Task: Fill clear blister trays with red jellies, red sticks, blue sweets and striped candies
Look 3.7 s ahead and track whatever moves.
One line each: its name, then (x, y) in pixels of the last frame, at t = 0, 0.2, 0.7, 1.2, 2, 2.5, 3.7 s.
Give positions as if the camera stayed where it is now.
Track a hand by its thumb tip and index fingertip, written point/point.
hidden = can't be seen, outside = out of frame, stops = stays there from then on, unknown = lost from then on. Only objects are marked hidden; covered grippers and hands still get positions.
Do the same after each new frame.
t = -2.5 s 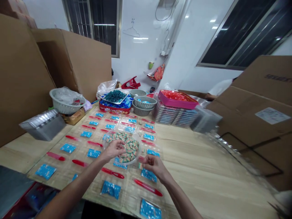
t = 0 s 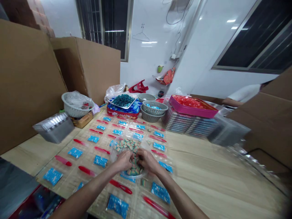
striped green and tan candy stack: (135, 156) (135, 155) (125, 150) (125, 151) (126, 151) (126, 151) (143, 178)
left hand: (132, 165)/(133, 161) (133, 162)/(133, 159) (122, 155)/(124, 154) (121, 155)/(123, 154) (125, 155)/(124, 153) (124, 155)/(125, 153) (136, 182)/(135, 172)
right hand: (141, 162)/(137, 161) (137, 158)/(136, 157) (129, 155)/(126, 153) (131, 156)/(126, 152) (131, 155)/(126, 151) (129, 155)/(125, 152) (144, 181)/(145, 182)

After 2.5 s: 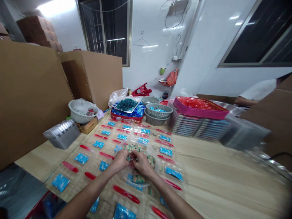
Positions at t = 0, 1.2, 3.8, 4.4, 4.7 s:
striped green and tan candy stack: (131, 157) (149, 186) hidden hidden hidden
left hand: (129, 161)/(130, 159) (142, 190)/(141, 180) (124, 168)/(126, 162) (131, 172)/(129, 169) (128, 168)/(129, 167)
right hand: (135, 162)/(130, 157) (151, 190)/(151, 191) (150, 165)/(147, 171) (129, 147)/(126, 147) (131, 151)/(127, 150)

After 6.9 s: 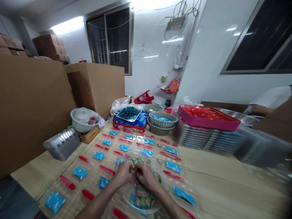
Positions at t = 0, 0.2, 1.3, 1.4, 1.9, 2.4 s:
right hand: (139, 173)/(135, 174) (139, 173)/(135, 174) (138, 172)/(132, 170) (136, 170)/(132, 170) (135, 166)/(132, 168) (137, 171)/(132, 170)

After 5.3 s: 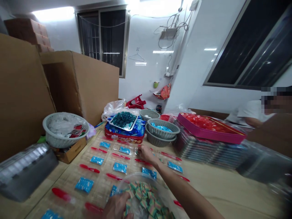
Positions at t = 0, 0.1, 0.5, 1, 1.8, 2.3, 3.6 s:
striped green and tan candy stack: hidden hidden hidden (134, 191) (135, 198) (135, 198) (133, 198)
left hand: (128, 217)/(132, 202) (128, 216)/(132, 199) (126, 212)/(129, 196) (128, 212)/(132, 196) (132, 205)/(135, 197) (131, 203)/(134, 198) outside/(133, 217)
right hand: (140, 152)/(138, 153) (140, 152)/(137, 153) (140, 153)/(138, 154) (144, 198)/(139, 196) (143, 202)/(137, 199) (143, 203)/(135, 194) (137, 194)/(132, 193)

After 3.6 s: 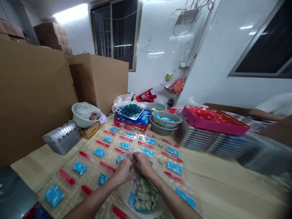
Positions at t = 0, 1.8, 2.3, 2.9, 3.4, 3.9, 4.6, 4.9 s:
striped green and tan candy stack: (132, 161) (126, 130) (123, 128) (125, 127) (122, 132) stops
left hand: (128, 172)/(132, 172) (124, 164)/(125, 158) unknown
right hand: (136, 160)/(133, 159) (127, 133)/(127, 132) (125, 131)/(124, 131) (125, 131)/(124, 132) (138, 162)/(132, 158) (142, 166)/(135, 163) (139, 161)/(137, 162) (138, 163)/(135, 163)

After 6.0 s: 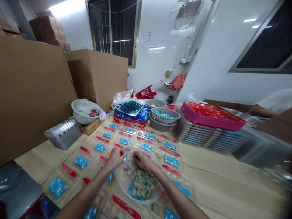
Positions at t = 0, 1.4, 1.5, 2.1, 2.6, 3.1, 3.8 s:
left hand: (124, 155)/(126, 158) (131, 164)/(134, 165) unknown
right hand: (138, 161)/(134, 160) (138, 166)/(135, 161) stops

